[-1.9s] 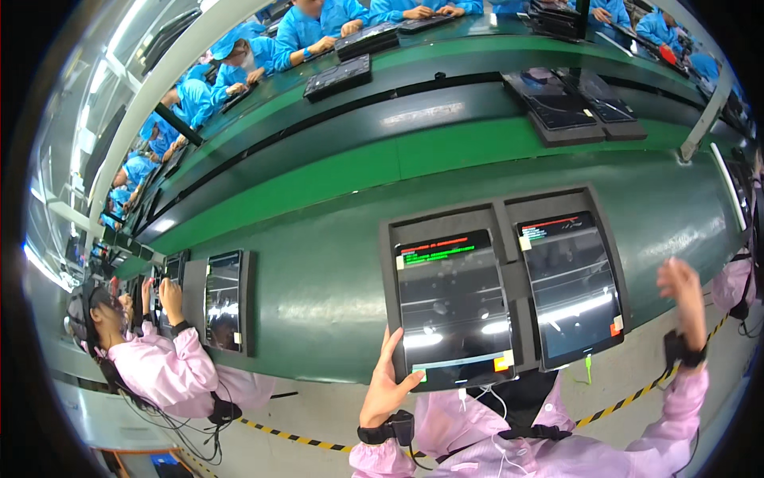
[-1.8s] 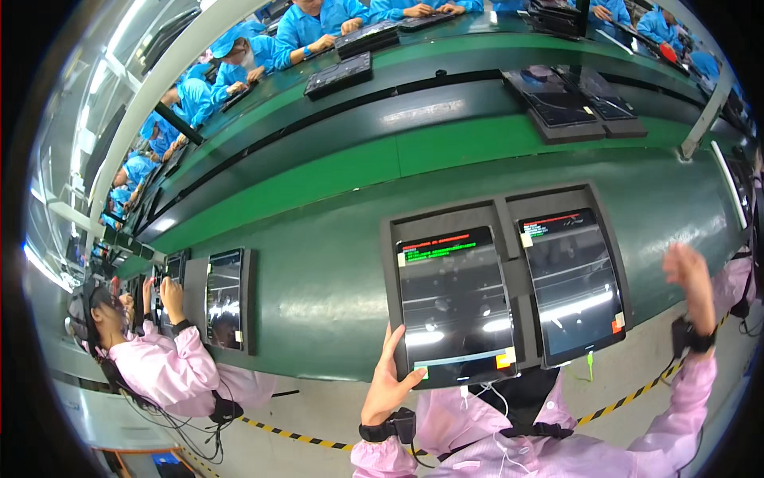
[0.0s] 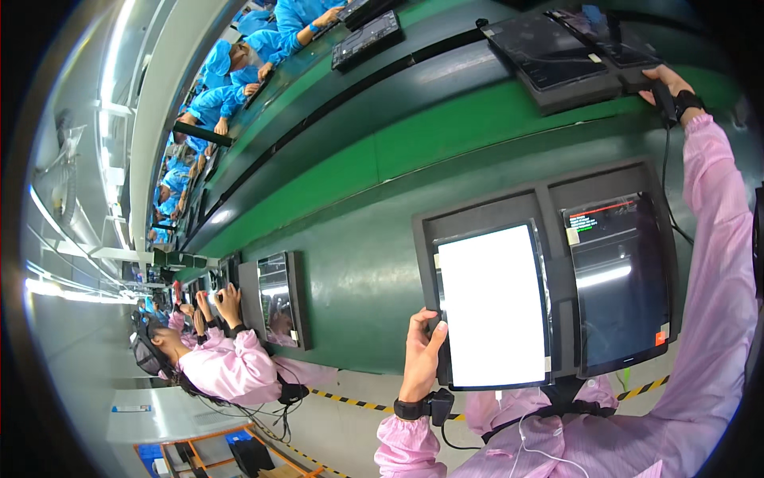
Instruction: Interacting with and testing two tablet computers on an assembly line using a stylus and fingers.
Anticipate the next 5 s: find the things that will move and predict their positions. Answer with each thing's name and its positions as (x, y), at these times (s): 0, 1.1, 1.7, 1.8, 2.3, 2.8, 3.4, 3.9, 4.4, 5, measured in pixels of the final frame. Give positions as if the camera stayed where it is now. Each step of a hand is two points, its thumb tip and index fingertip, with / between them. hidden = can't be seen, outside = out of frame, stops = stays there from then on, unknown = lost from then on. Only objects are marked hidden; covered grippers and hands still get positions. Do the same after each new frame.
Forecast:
black foam tray with two tablets: (579, 57) (657, 90) (722, 167) (723, 178) (722, 181) (723, 190) stops
short green cable: (623, 380) (623, 380) (623, 380) (623, 380) (623, 380) (623, 380) (623, 380) (623, 380) (621, 367) (511, 406)
white earphone cable: (521, 430) (521, 430) (521, 430) (521, 430) (521, 430) (521, 430) (494, 429) (607, 432) (620, 416) (523, 450)
left hand: (446, 325)/(437, 314) (452, 339)/(431, 303) (460, 362)/(438, 316) (461, 363)/(440, 318) (454, 340)/(438, 316) (462, 373)/(436, 325) (479, 380)/(439, 329) (543, 389)/(519, 347) (604, 363)/(580, 327) (448, 295)/(422, 266)
right hand: (646, 75)/(641, 69) (710, 129)/(703, 133) (734, 241)/(740, 236) (736, 258)/(737, 252) (734, 266)/(739, 252) (595, 393)/(596, 389) (498, 405)/(499, 405) (627, 375)/(634, 392) (618, 372)/(625, 390) (519, 414)/(527, 414)

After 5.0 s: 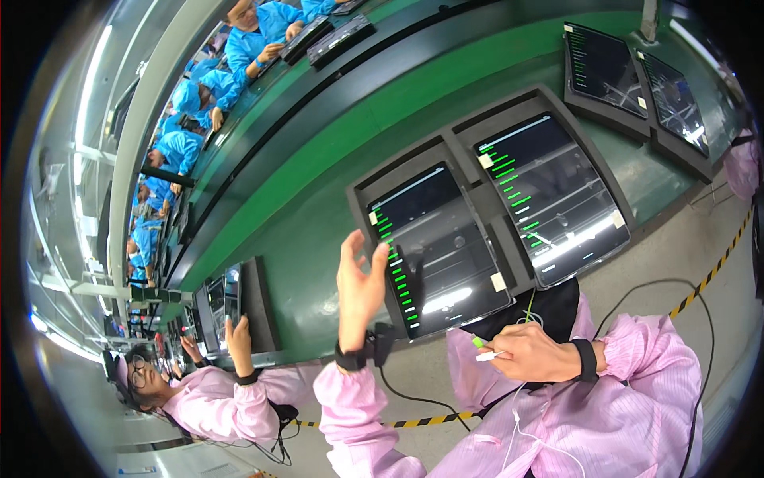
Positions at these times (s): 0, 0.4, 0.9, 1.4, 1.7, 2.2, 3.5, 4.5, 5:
short green cable: (480, 343) (464, 333) (461, 332) (461, 334) (462, 335) (474, 349) stops
white earphone cable: (495, 361) (477, 349) (477, 339) (478, 336) (480, 333) (544, 314) (580, 294) (583, 288) (577, 284)
left hand: (387, 247)/(361, 232) (378, 209)/(365, 195) (405, 226)/(372, 194) (410, 244)/(373, 196) (408, 257)/(375, 196) (401, 231)/(371, 197) (528, 189)/(483, 134) (375, 279)/(334, 227) (413, 324)/(378, 301)
right hand: (496, 355)/(504, 353) (476, 347)/(495, 348) (465, 343)/(483, 350) (464, 339)/(491, 345) (465, 338)/(492, 343) (559, 303)/(558, 312) (582, 285)/(585, 297) (570, 384)/(548, 380) (564, 359)/(542, 347)

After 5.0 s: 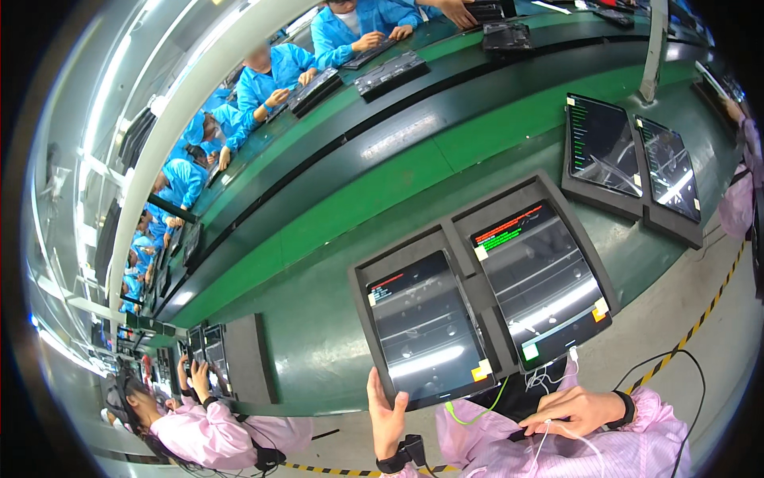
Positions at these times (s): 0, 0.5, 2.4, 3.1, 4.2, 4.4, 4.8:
right hand: (541, 429)/(521, 421) (608, 307)/(618, 277) (538, 351)/(555, 300) (535, 336)/(537, 292) (600, 338)/(613, 318) (579, 360)/(587, 356) (562, 371)/(566, 371)

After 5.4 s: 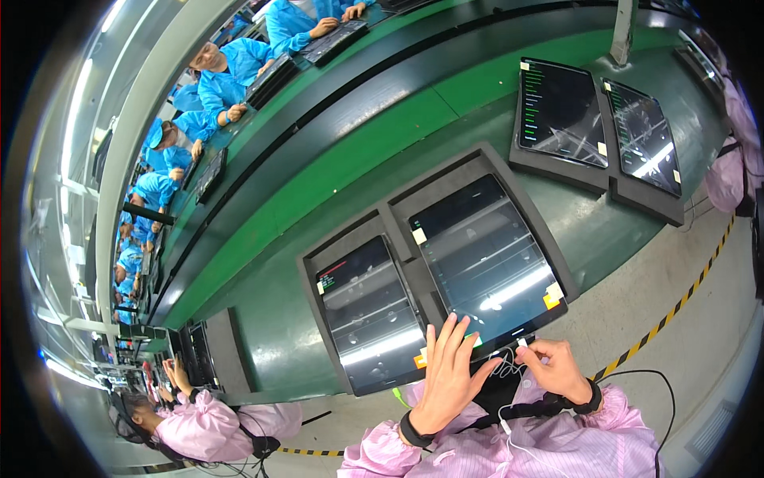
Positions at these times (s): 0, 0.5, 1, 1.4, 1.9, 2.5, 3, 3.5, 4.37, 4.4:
black foam tray with two tablets: (436, 272) (436, 272) (436, 272) (436, 272) (436, 272) (373, 291) (283, 322) (266, 339) stops
black foam tray with two tablets: (599, 137) (599, 137) (599, 137) (599, 137) (599, 137) (599, 137) (599, 137) (603, 134) (496, 239) (490, 243)
short green cable: (398, 394) (398, 394) (398, 394) (399, 395) (504, 348) (520, 299) (367, 343) (683, 238) (631, 253) (629, 254)
white earphone cable: (511, 361) (531, 367) (467, 384) (423, 403) (494, 367) (525, 349) (372, 347) (598, 284) (576, 343) (575, 344)
left hand: (495, 361)/(476, 333) (500, 355)/(475, 326) (389, 389)/(333, 372) (391, 387)/(330, 366) (376, 385)/(332, 368) (301, 373)/(303, 372) (245, 355)/(237, 350) (498, 157)/(480, 163) (409, 342)/(404, 334) (406, 347)/(401, 339)
right hand: (520, 353)/(521, 359) (540, 357)/(541, 368) (445, 401)/(468, 392) (418, 408)/(419, 405) (511, 361)/(517, 369) (511, 307)/(518, 315) (380, 358)/(384, 356) (675, 232)/(668, 250) (625, 256)/(631, 279) (622, 258)/(629, 280)

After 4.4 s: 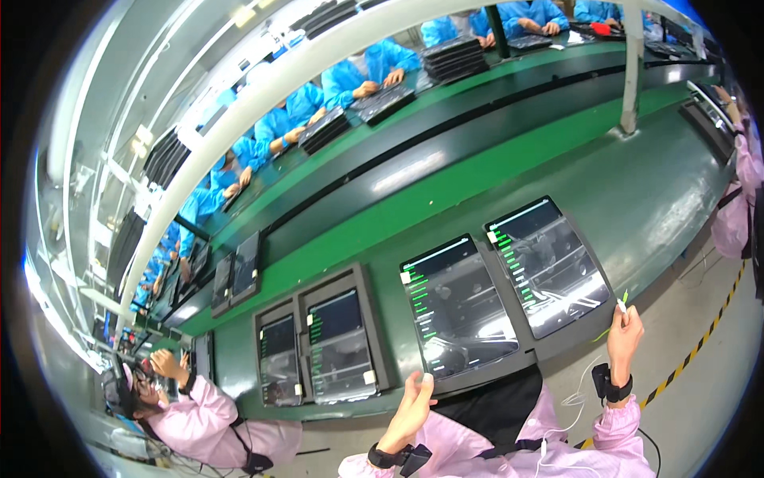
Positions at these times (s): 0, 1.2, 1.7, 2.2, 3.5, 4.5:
black foam tray with two tablets: (505, 292) (497, 308) stops
short green cable: (624, 299) (475, 388) (475, 394) (475, 393) (483, 404) (483, 404)
white earphone cable: (579, 390) (505, 439) (503, 445) (503, 446) (518, 403) (540, 380)
left hand: (427, 374)/(420, 371) (428, 260)/(411, 257) (434, 270)/(415, 258) (435, 275)/(413, 258) (434, 331)/(418, 263) (523, 225)/(491, 207)
right hand: (620, 304)/(627, 323) (482, 399)/(501, 401) (480, 406)/(499, 409) (482, 408)/(499, 412) (540, 370)/(539, 377) (571, 352)/(567, 354)

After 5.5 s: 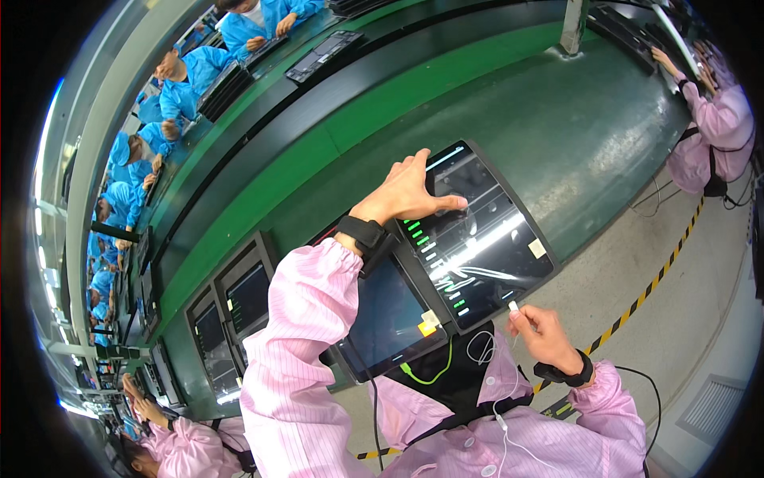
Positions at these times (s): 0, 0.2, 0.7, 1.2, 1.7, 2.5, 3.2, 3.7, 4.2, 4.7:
black foam tray with two tablets: (425, 263) (425, 263) (425, 263) (425, 263) (425, 263) (422, 265) (428, 263) (420, 267) (409, 273) (409, 273)
white earphone cable: (489, 344) (493, 342) (493, 346) (489, 347) (488, 346) (472, 350) stops
right hand: (514, 314)/(513, 325) (516, 314)/(515, 325) (505, 434)/(490, 430) (509, 418)/(491, 413) (503, 391)/(492, 390) (542, 282)/(557, 238) (531, 314)/(553, 241) (527, 309)/(550, 242) (483, 302)/(496, 245) (484, 281)/(489, 231)

